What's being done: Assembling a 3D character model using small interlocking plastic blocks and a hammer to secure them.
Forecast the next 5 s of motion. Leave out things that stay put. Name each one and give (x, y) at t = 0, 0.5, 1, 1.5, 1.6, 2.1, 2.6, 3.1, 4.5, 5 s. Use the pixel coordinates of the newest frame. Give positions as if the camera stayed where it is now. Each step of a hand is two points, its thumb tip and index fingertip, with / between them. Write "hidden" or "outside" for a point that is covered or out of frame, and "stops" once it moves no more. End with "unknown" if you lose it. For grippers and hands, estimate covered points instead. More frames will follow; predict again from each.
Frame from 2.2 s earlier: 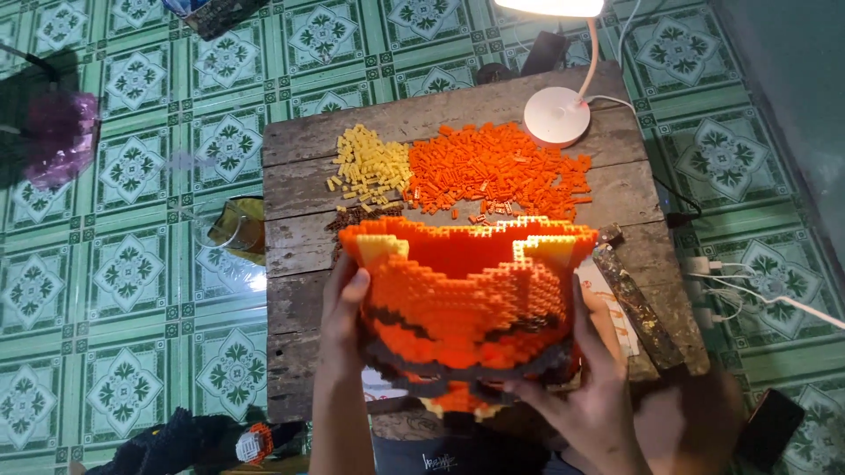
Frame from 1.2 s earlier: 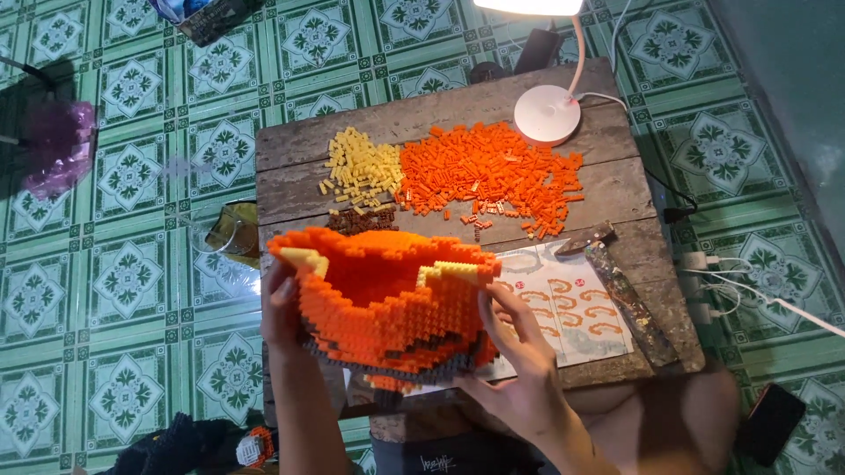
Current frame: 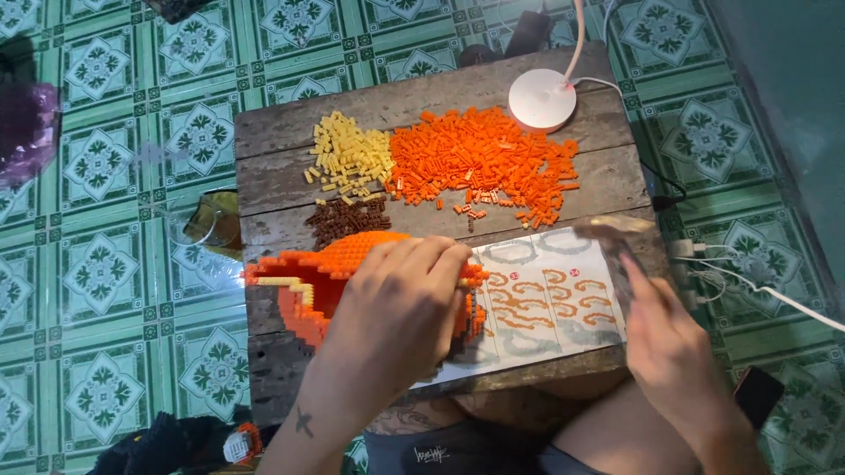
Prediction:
orange block character head model: (359, 293) (348, 300) (350, 295) (351, 291) (351, 291) (351, 292) (351, 291) (375, 300) (459, 308) (446, 307)
worn hammer: (627, 257) (541, 315) (542, 294) (554, 278) (540, 281) (539, 284) (602, 250) (596, 275) (607, 297) (607, 297)
left hand: (447, 288)/(461, 251) (458, 285)/(458, 240) (458, 283)/(456, 233) (459, 283)/(456, 229) (459, 285)/(458, 229) (459, 285)/(458, 230) (460, 284)/(459, 226) (371, 374)/(332, 362) (412, 340)/(384, 228) (390, 304)/(445, 188)
right hand: (630, 318)/(623, 259) (606, 372)/(556, 317) (610, 357)/(560, 302) (613, 344)/(569, 284) (612, 345)/(563, 283) (607, 346)/(564, 290) (618, 310)/(604, 250) (576, 321)/(575, 274) (409, 411)/(418, 397) unknown

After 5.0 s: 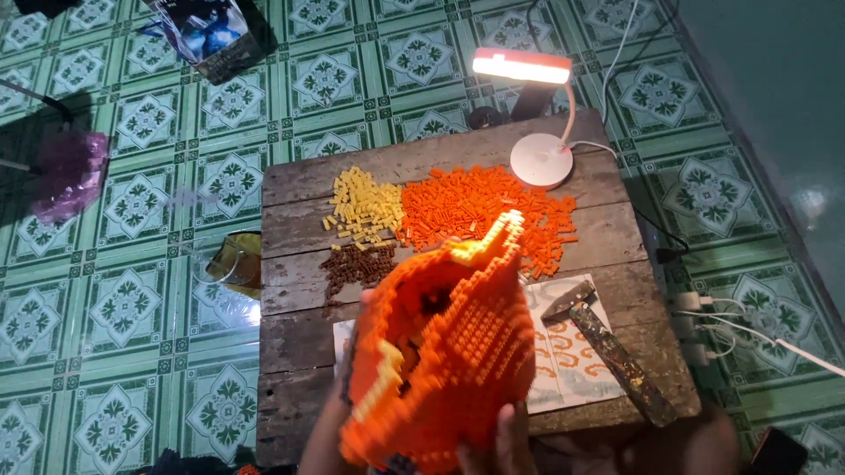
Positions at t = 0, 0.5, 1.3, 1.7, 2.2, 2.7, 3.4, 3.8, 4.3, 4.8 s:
orange block character head model: (442, 350) (439, 347) (439, 316) (438, 317) (434, 309) (428, 311) (429, 306) (429, 307) (434, 312) (434, 314)
worn hammer: (610, 346) (610, 346) (598, 332) (606, 323) (575, 438) (583, 439) (593, 445) (614, 447) (609, 439) (605, 443)
left hand: (390, 345)/(447, 235) (375, 288)/(438, 243) (489, 443)/(478, 391) (484, 434)/(469, 396) (481, 410)/(462, 383) (479, 405)/(462, 386) (483, 402)/(464, 381) (485, 406)/(464, 382) (488, 410)/(467, 386) (485, 406)/(465, 378)

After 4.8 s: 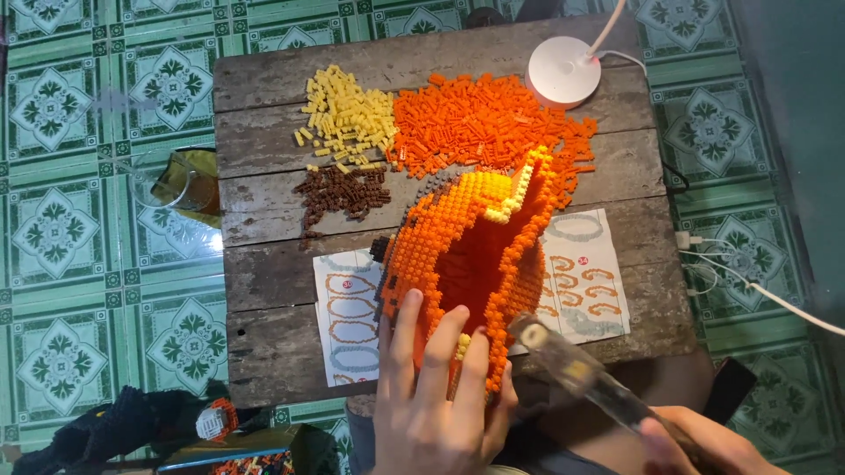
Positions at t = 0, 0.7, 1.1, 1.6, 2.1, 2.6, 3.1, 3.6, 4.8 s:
orange block character head model: (466, 272) (466, 270) (464, 266) (464, 270) (454, 270) (409, 228) (395, 224) (401, 236) (428, 270)
worn hammer: (601, 389) (583, 388) (634, 372) (610, 281) (601, 277) (605, 290) stops
left hand: (507, 369)/(485, 339) (500, 353)/(485, 331) (501, 364)/(481, 333) (497, 370)/(479, 343) (470, 370)/(416, 310) (356, 276)/(339, 198) (328, 266)/(319, 192) (342, 289)/(321, 210) (436, 327)/(441, 292)
right hand: (650, 433)/(635, 433) (623, 442)/(618, 445) (698, 425)/(676, 426) (633, 330)/(626, 288) (583, 318)/(588, 273) (491, 322)/(498, 264) (463, 305)/(503, 221) (452, 307)/(485, 230) (452, 333)/(487, 266)

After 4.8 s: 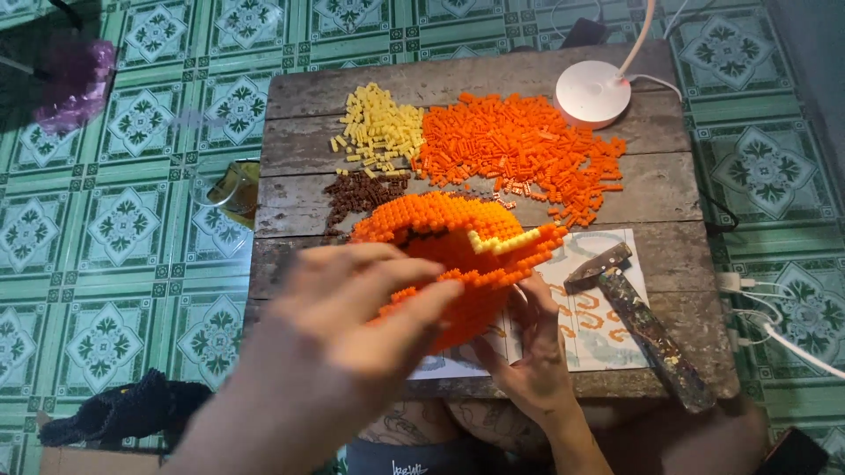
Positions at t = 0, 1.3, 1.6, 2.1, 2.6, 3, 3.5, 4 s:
orange block character head model: (442, 270) (457, 288) (447, 281) (445, 277) (450, 316) (457, 329) (468, 315) (462, 312)
worn hammer: (639, 321) (629, 312) (626, 306) (622, 296) (621, 304) (648, 306) (600, 320) (594, 315)
left hand: (439, 318)/(448, 281) (442, 318)/(444, 227) (421, 369)/(422, 254) (412, 346)/(402, 324) (509, 390)/(411, 302) (444, 312)/(449, 234) (447, 299)/(481, 217) (443, 296)/(477, 213)
right hand: (468, 350)/(509, 278) (623, 342)/(647, 292) (632, 343)/(642, 291) (632, 333)/(643, 287) (631, 346)/(633, 296) (658, 363)/(654, 288) (636, 385)/(589, 304) (643, 407)/(579, 305)

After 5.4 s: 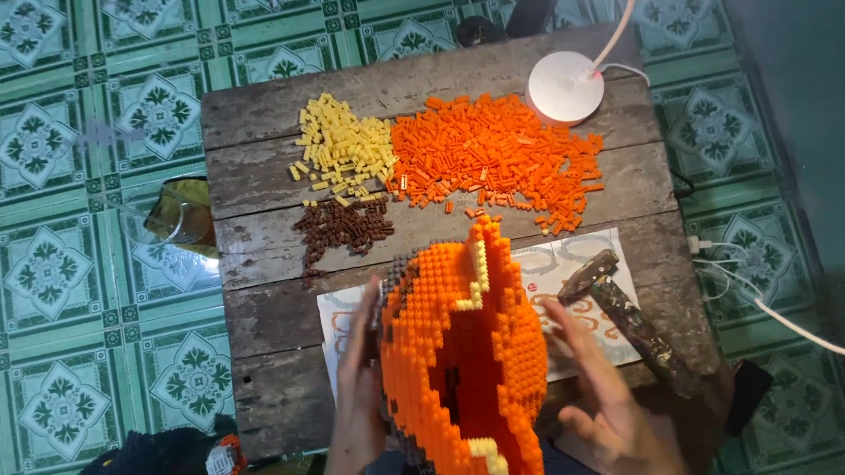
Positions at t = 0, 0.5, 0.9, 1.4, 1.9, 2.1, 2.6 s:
orange block character head model: (462, 354) (468, 358) (479, 355) (465, 349) (459, 336) (457, 339) (517, 296)
left hand: (369, 341)/(383, 281) (371, 386)/(391, 316) (385, 374)/(400, 301) (393, 391)/(403, 310) (384, 371)/(389, 304) (356, 317)/(365, 274) (418, 359)/(403, 283)
right hand: (567, 412)/(553, 312) (525, 428)/(548, 349) unknown

